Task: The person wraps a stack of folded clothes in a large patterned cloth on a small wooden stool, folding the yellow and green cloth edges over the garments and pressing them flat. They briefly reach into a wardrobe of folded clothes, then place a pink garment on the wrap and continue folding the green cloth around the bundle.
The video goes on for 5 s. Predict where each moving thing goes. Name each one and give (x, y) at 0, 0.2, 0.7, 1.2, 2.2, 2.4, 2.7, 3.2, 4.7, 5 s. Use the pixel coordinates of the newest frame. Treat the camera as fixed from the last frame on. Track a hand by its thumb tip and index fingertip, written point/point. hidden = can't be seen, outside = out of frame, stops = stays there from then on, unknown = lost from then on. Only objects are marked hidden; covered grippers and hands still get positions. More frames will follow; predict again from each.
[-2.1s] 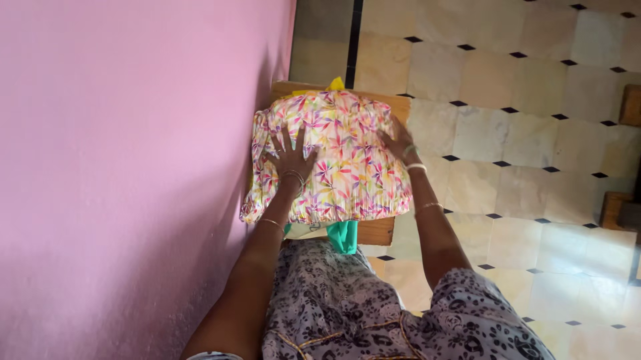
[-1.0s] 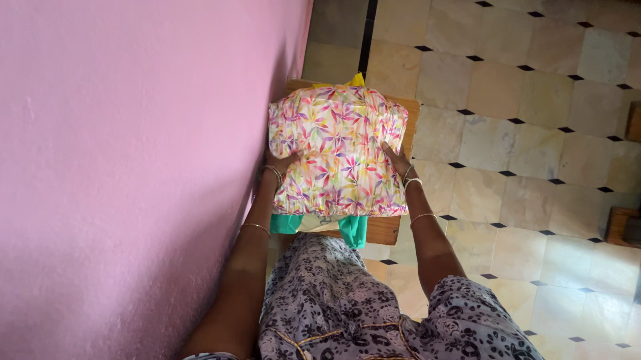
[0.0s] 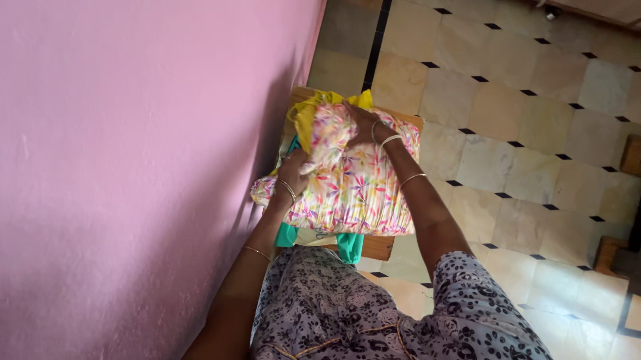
floral patterned garment: (346, 180) (350, 185) (355, 188) (375, 179) (350, 173) (348, 173) (343, 179) (344, 188) (352, 198) (347, 194)
yellow pleated cloth: (311, 112) (329, 126) (336, 128) (357, 115) hidden hidden hidden hidden (361, 123) (337, 117)
green and cream bag with black handles: (319, 238) (319, 238) (319, 238) (319, 238) (293, 169) (293, 168) (293, 131) (286, 157) (302, 165) (282, 160)
left hand: (309, 169)/(310, 155) (315, 175)/(322, 163) (316, 174)/(331, 161) (300, 153)/(290, 131) (301, 143)/(315, 151) (322, 152)/(307, 137) (328, 145)/(291, 126) (316, 140)/(295, 132) (321, 162)/(292, 133) (359, 174)/(348, 143)
right hand: (339, 153)/(335, 91) (357, 139)/(335, 86) (350, 138)/(323, 116) (399, 133)/(405, 122) (381, 135)/(390, 121) (373, 139)/(388, 132) (363, 153)/(397, 140) (300, 146)/(306, 120) (382, 202)/(381, 195) (377, 192)/(376, 182)

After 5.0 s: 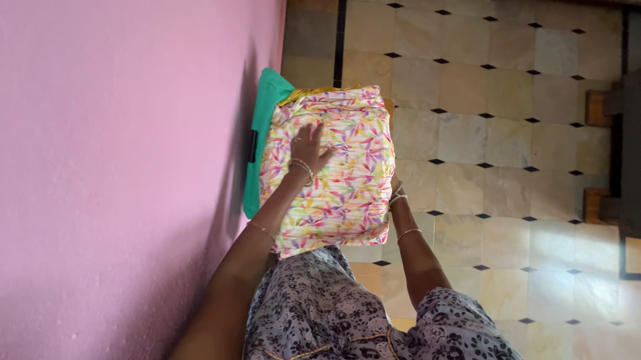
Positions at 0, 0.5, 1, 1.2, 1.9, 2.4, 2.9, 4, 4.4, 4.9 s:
floral patterned garment: (330, 172) (307, 183) (303, 186) (302, 186) (297, 193) (295, 194) (303, 199) (313, 182) (314, 183) (313, 174)
yellow pleated cloth: (306, 93) (350, 143) (346, 158) (347, 157) (333, 177) (335, 177) (340, 179) (331, 105) stops
green and cream bag with black handles: (258, 145) (258, 145) (258, 145) (258, 145) (258, 145) (252, 138) (299, 161) (307, 161) (315, 163) (316, 157)
left hand: (338, 148)/(321, 117) (343, 139)/(310, 109) (314, 143)/(305, 122) (314, 145)/(309, 122) (316, 138)/(306, 126) (316, 137)/(306, 125) (331, 139)/(325, 132) (351, 151)/(342, 127) (350, 166)/(351, 136) (366, 214)/(364, 178)
right hand: (360, 164)/(358, 155) (325, 170)/(326, 145) (380, 136)/(375, 134) (357, 130)/(352, 129) (304, 157)/(297, 152) (323, 150)/(325, 143) (333, 151)/(346, 156) (340, 146)/(352, 135) (351, 186)/(352, 181) (352, 153)/(358, 155)

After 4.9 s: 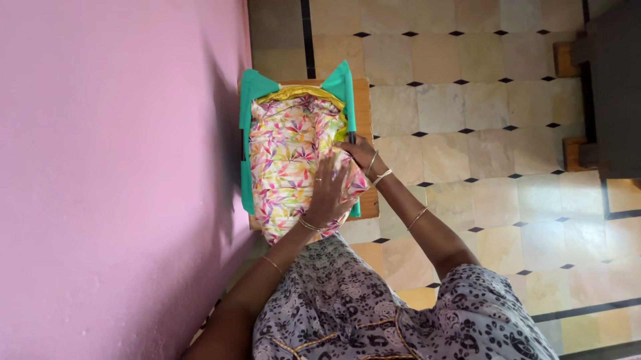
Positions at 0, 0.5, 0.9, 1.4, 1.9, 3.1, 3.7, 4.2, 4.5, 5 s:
floral patterned garment: (298, 168) (300, 165) (300, 159) (305, 171) (309, 179) (314, 172) (313, 159) (317, 156) (321, 148) (313, 146)
yellow pleated cloth: (303, 93) (303, 93) (303, 93) (303, 93) (290, 96) (279, 107) stops
green and cream bag with black handles: (298, 150) (304, 151) (304, 149) (303, 155) (304, 164) (312, 155) (312, 145) (317, 139) (320, 130) (314, 129)
left hand: (358, 200)/(350, 164) (344, 185)/(348, 165) (355, 180)/(356, 169) (347, 138)/(337, 102) (335, 113)/(326, 105) (312, 117)/(298, 94) (273, 157)/(254, 156) (275, 162)/(272, 164) (285, 163)/(283, 169) (274, 157)/(264, 152)
right hand: (335, 140)/(341, 142) (343, 136)/(352, 143) (338, 142)/(345, 149) (340, 147)/(343, 147) (345, 164)/(348, 161) (359, 148)/(358, 147) (343, 152)/(357, 122) (280, 192)/(279, 151) (280, 180)/(274, 149) (278, 179)/(266, 156)

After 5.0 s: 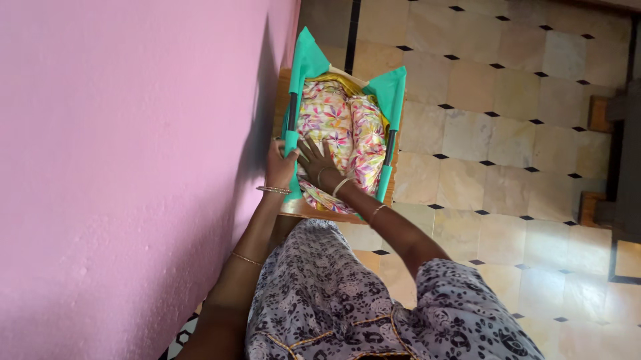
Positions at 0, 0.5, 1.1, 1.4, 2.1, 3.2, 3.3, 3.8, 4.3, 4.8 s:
floral patterned garment: (339, 146) (339, 150) (321, 149) (319, 153) (322, 163) (327, 164) (326, 163) (322, 162) (323, 167) (329, 160)
green and cream bag with black handles: (343, 130) (336, 143) (325, 146) (320, 148) (320, 157) (323, 156) (323, 156) (325, 153) (323, 159) (328, 157)
left hand: (298, 149)/(290, 143) (372, 197)/(374, 159) (366, 178)/(371, 156) (365, 187)/(366, 165) (367, 146)/(360, 136) (312, 119)/(307, 93) (308, 111)/(306, 87) (296, 94)/(286, 81) (293, 109)/(279, 100) (296, 185)/(272, 165)
right hand: (298, 171)/(291, 147) (383, 132)/(398, 117) (368, 146)/(373, 144) (366, 144)/(367, 142) (364, 163)/(368, 154) (320, 138)/(316, 120) (310, 127)/(305, 105) (282, 128)/(283, 97) (279, 115)/(284, 91) (305, 183)/(295, 132)

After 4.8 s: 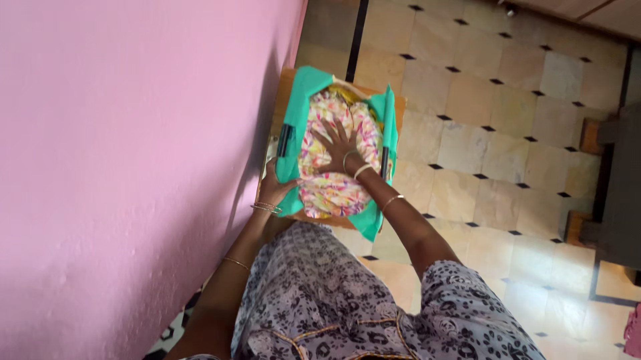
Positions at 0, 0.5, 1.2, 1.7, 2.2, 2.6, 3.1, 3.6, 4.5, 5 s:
floral patterned garment: (339, 155) (342, 147) (338, 144) (338, 147) (330, 144) (327, 145) (327, 150) (327, 159) (324, 165) (323, 154)
green and cream bag with black handles: (337, 152) (343, 145) (338, 146) (336, 147) (330, 141) (326, 142) (325, 148) (325, 156) (322, 161) (323, 153)
left hand: (303, 178)/(280, 157) (306, 175)/(304, 172) (302, 177)/(299, 172) (297, 169)/(284, 151) (360, 200)/(368, 165) (369, 185)/(377, 164) (354, 207)/(367, 187) (376, 164)/(376, 140) (373, 185)/(376, 152) (363, 192)/(372, 173)
right hand: (312, 177)/(306, 125) (312, 203)/(313, 191) (300, 187)/(303, 184) (328, 177)/(326, 174) (373, 170)/(373, 174) (367, 171)/(371, 172) (367, 179)/(372, 181) (372, 159)/(380, 164) (369, 173)/(373, 172) (376, 162)/(376, 157)

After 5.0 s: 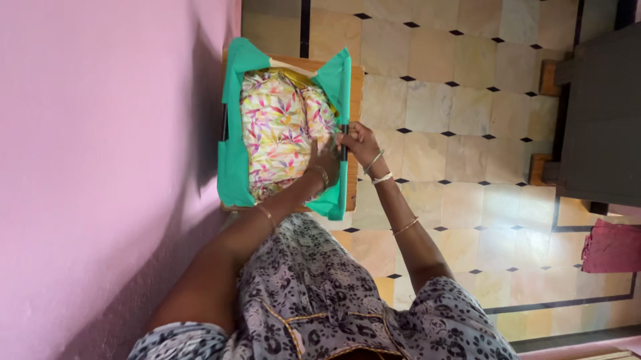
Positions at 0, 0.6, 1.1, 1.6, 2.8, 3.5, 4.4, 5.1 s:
floral patterned garment: (285, 133) (292, 126) (296, 122) (298, 129) (285, 140) (287, 136) (300, 143) (299, 148)
green and cream bag with black handles: (284, 132) (289, 122) (290, 119) (294, 125) (291, 137) stops
left hand: (333, 166)/(340, 145) (319, 178)/(334, 157) (289, 167)/(312, 140) (306, 132)/(298, 101) (294, 141)/(291, 111) (294, 141)/(287, 110) (312, 129)/(301, 94) (324, 95)/(312, 78)
right hand: (340, 135)/(340, 129) (337, 119)/(338, 116) (331, 115)/(334, 112) (341, 119)/(342, 119) (285, 114)/(297, 90) (288, 121)/(289, 103) (315, 100)/(322, 82) (319, 106)/(326, 88)

